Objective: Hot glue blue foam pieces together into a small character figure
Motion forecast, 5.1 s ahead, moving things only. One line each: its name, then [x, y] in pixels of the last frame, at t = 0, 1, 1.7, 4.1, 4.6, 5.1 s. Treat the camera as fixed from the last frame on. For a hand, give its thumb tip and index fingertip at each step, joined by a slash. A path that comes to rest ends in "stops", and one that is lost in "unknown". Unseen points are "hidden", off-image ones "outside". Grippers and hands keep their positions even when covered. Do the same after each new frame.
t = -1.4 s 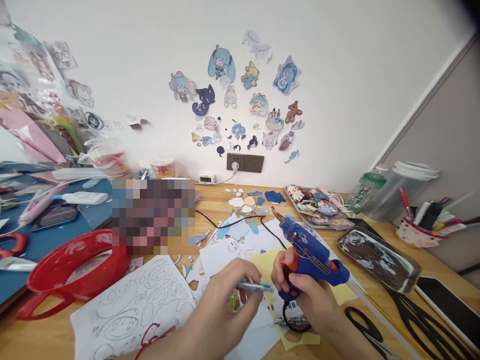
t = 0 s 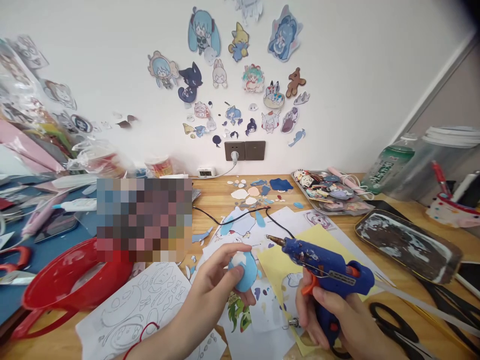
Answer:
blue hot glue gun: [327, 272] [318, 274] [333, 293] [350, 343] [364, 307] [325, 305]
light blue foam character piece: [244, 271] [254, 281] [252, 287] [249, 300] [249, 296] [268, 315]
left hand: [246, 262]/[250, 251] [250, 270]/[245, 270] [239, 288]/[251, 306] [251, 291]/[238, 267] [252, 291]/[243, 270] [263, 315]/[255, 308]
right hand: [308, 282]/[302, 290] [305, 288]/[298, 298] [306, 303]/[310, 319] [338, 318]/[320, 313] [323, 306]/[319, 302] [281, 321]/[279, 303]

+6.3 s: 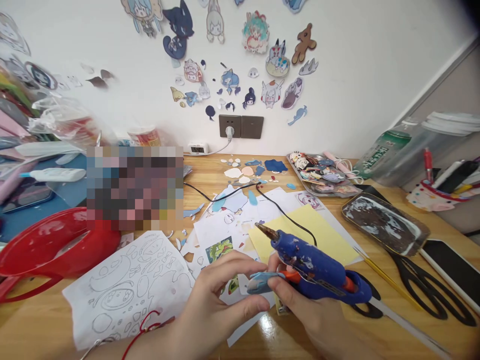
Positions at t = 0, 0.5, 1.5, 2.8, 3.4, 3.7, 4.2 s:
blue hot glue gun: [313, 269] [312, 277] [343, 256] [342, 284] [343, 290] [340, 303] [330, 310]
light blue foam character piece: [262, 282] [255, 278] [246, 284] [238, 274] [235, 271] [234, 268] [232, 273]
left hand: [264, 297]/[268, 271] [255, 273]/[261, 272] [240, 286]/[262, 271] [227, 287]/[259, 287] [228, 287]/[255, 283] [227, 284]/[254, 278] [235, 281]/[246, 261]
right hand: [271, 279]/[267, 268] [269, 283]/[273, 273] [315, 266]/[310, 259] [309, 279]/[315, 289] [311, 275]/[323, 292] [310, 272]/[319, 292] [318, 280]/[310, 287]

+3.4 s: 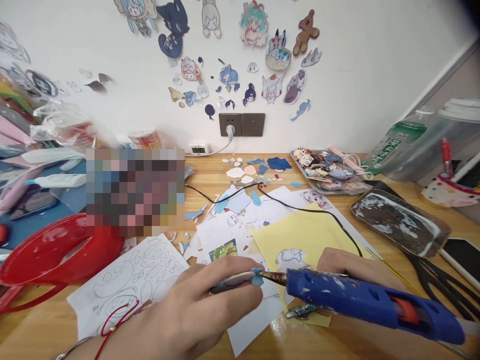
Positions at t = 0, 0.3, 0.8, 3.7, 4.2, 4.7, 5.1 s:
blue hot glue gun: [359, 300] [356, 316] [346, 327] [333, 282] [328, 278] [372, 273] [362, 281]
light blue foam character piece: [239, 280] [237, 277] [235, 283] [260, 283] [256, 277] [248, 263] [244, 261]
left hand: [231, 298]/[260, 295] [230, 294]/[259, 289] [239, 290]/[250, 271] [249, 292]/[271, 270] [230, 290]/[269, 291] [222, 277]/[258, 269] [223, 277]/[255, 273]
right hand: [321, 282]/[335, 301] [321, 280]/[331, 302] [330, 292]/[322, 298] [280, 284]/[292, 280] [279, 287]/[286, 286] [344, 294]/[331, 280] [327, 305]/[321, 292]

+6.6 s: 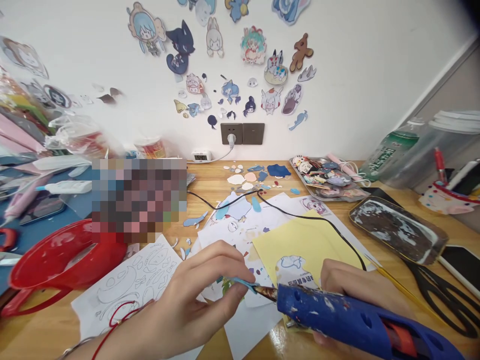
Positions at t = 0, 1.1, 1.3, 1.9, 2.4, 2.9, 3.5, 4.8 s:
blue hot glue gun: [351, 323] [350, 326] [350, 326] [350, 330] [351, 332] [349, 332] [346, 333] [353, 338]
light blue foam character piece: [240, 283] [236, 288] [235, 287] [235, 296] [236, 297] [236, 294] [236, 298] [242, 315]
left hand: [235, 284]/[259, 282] [242, 291]/[254, 289] [240, 291]/[255, 288] [240, 297]/[258, 290] [236, 294]/[259, 288] [238, 306]/[256, 284] [237, 308]/[256, 294] [240, 312]/[262, 312]
right hand: [310, 325]/[331, 325] [317, 326]/[329, 318] [314, 337]/[322, 315] [325, 290]/[343, 324] [326, 291]/[347, 325] [326, 289]/[347, 323] [328, 289]/[338, 323] [330, 310]/[343, 335]

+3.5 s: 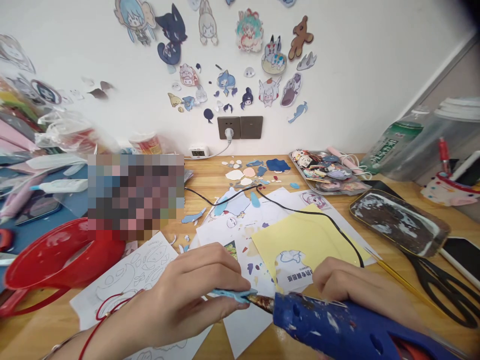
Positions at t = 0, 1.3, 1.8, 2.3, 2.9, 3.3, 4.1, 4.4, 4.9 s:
blue hot glue gun: [347, 330] [353, 336] [322, 243] [284, 250] [283, 290] stops
light blue foam character piece: [233, 295] [239, 312] [238, 265] [241, 284] [247, 308] [241, 306] [234, 299] [240, 295] [240, 283]
left hand: [234, 305]/[253, 291] [237, 309]/[259, 309] [243, 269]/[247, 264] [240, 289]/[249, 287] [239, 303]/[245, 313] [242, 306]/[250, 304] [234, 304]/[244, 302] [226, 299]/[232, 302] [238, 278]/[238, 280]
right hand: [328, 285]/[337, 318] [329, 306]/[343, 330] [311, 245]/[313, 236] [309, 255]/[286, 231] [269, 323]/[259, 278] [254, 301]/[245, 313] [254, 301]/[250, 314] [253, 305]/[253, 294] [252, 295]/[254, 291]

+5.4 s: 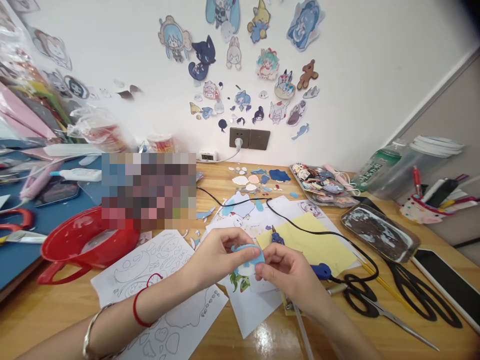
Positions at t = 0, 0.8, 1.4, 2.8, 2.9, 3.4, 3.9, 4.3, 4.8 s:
light blue foam character piece: [250, 256] [265, 261] [267, 259] [268, 257] [269, 258] [264, 261] [271, 264] stops
left hand: [260, 247]/[254, 252] [261, 266]/[272, 263] [259, 272]/[264, 263] [223, 206]/[217, 228] [223, 200]/[212, 224] [258, 258]/[254, 256] [242, 219]/[229, 241] [240, 218]/[267, 229] [230, 219]/[260, 217]
right hand: [255, 267]/[261, 265] [270, 263]/[270, 263] [275, 263]/[274, 266] [267, 246]/[264, 246] [267, 244]/[264, 246] [264, 249]/[257, 249] [275, 233]/[274, 257] [246, 239]/[241, 209] unknown

